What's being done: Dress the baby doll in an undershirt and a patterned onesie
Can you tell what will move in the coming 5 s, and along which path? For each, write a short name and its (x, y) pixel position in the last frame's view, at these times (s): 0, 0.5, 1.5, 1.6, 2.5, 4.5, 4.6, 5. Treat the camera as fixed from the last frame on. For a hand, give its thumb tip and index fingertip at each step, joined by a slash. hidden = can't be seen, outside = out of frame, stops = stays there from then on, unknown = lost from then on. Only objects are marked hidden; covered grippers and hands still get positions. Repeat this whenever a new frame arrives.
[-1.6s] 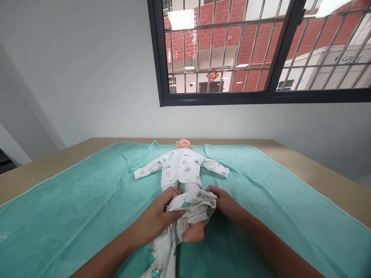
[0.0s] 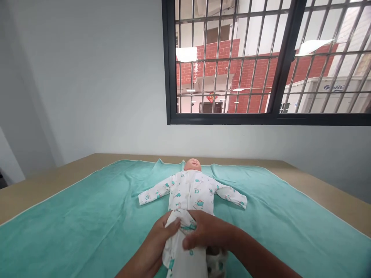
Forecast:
white patterned baby pants: (188, 249) (191, 259) (191, 256) (191, 254) (190, 263) outside (183, 277) (185, 270)
baby doll: (192, 198) (192, 198) (192, 198) (192, 198) (192, 198) (194, 206) (194, 206) (191, 203)
left hand: (183, 219)/(191, 212) (185, 223)/(194, 220) (183, 229)/(190, 220) (178, 218)/(187, 213) (178, 233)/(186, 222) unknown

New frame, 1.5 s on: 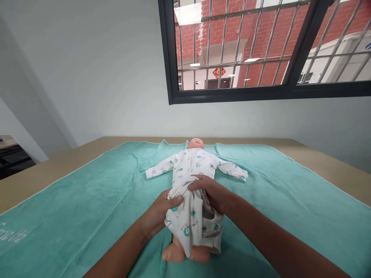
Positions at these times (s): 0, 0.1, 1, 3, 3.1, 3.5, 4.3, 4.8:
white patterned baby pants: (192, 216) (192, 215) (191, 221) (186, 234) (186, 230) (187, 225) (189, 215) (190, 221)
white patterned long-sleeved baby top: (195, 164) (195, 164) (195, 164) (195, 164) (195, 164) (195, 164) (190, 171) (196, 175)
left hand: (184, 195)/(191, 189) (180, 187)/(188, 183) (179, 197)/(187, 190) unknown
right hand: (190, 189)/(186, 187) (188, 192)/(184, 190) (185, 214)/(180, 206) (198, 250)/(184, 216) (201, 249)/(185, 216) (196, 205)/(192, 211) (211, 170)/(203, 164) (237, 189)/(234, 189)

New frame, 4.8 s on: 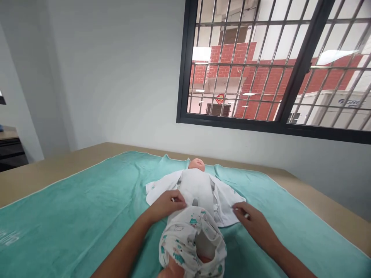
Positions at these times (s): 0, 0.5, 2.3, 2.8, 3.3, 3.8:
white patterned baby pants: (190, 241) (189, 236) (191, 220) (194, 220) (199, 225) (199, 228)
left hand: (184, 203)/(184, 203) (183, 203)/(185, 202) (183, 208)/(183, 202) (178, 199)/(177, 195) (184, 199)/(183, 193) (188, 198)/(185, 197)
right hand: (236, 211)/(232, 211) (200, 218)/(205, 218) (209, 199)/(211, 185) (215, 192)/(211, 186) (216, 191)/(215, 190) (215, 189)/(213, 194)

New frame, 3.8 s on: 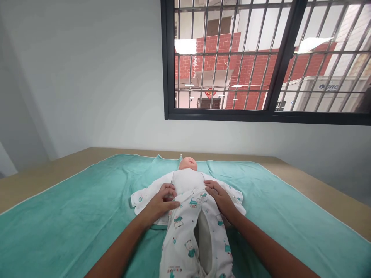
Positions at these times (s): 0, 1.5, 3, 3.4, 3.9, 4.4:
white patterned baby pants: (194, 232) (190, 222) (192, 226) (190, 216) stops
left hand: (178, 201)/(175, 200) (173, 208)/(181, 195) (179, 188)/(177, 188) (176, 179)/(174, 182) (180, 179)/(179, 179) (174, 175)/(176, 182)
right hand: (207, 187)/(207, 192) (212, 206)/(202, 196) (210, 185)/(209, 193) (207, 178)/(204, 182) (204, 178)/(206, 184) (203, 179)/(202, 179)

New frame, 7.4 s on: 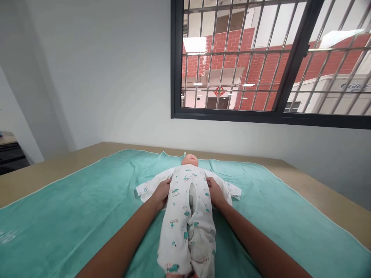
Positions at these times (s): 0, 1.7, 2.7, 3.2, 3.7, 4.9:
white patterned baby pants: (188, 218) (188, 233) (186, 216) stops
left hand: (179, 184)/(181, 181) outside unknown
right hand: (205, 185)/(205, 182) (196, 268)/(218, 272) (229, 203)/(231, 202) (234, 198)/(236, 204) (197, 169)/(196, 174) (201, 197)/(200, 189)

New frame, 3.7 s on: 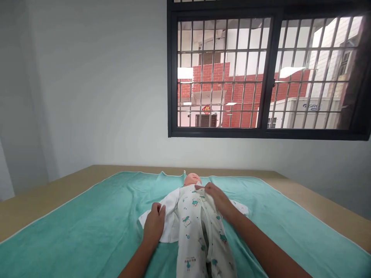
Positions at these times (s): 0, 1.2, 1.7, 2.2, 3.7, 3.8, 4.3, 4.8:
white patterned long-sleeved baby top: (191, 207) (198, 203) (198, 203) (198, 208) (199, 213) stops
left hand: (163, 205)/(164, 210) (184, 215)/(182, 216) unknown
right hand: (207, 190)/(206, 196) (214, 221)/(212, 212) (224, 226)/(219, 225) (224, 239)/(224, 242) (206, 185)/(206, 193) (197, 183)/(199, 188) (197, 179)/(195, 184) (198, 180)/(197, 186)

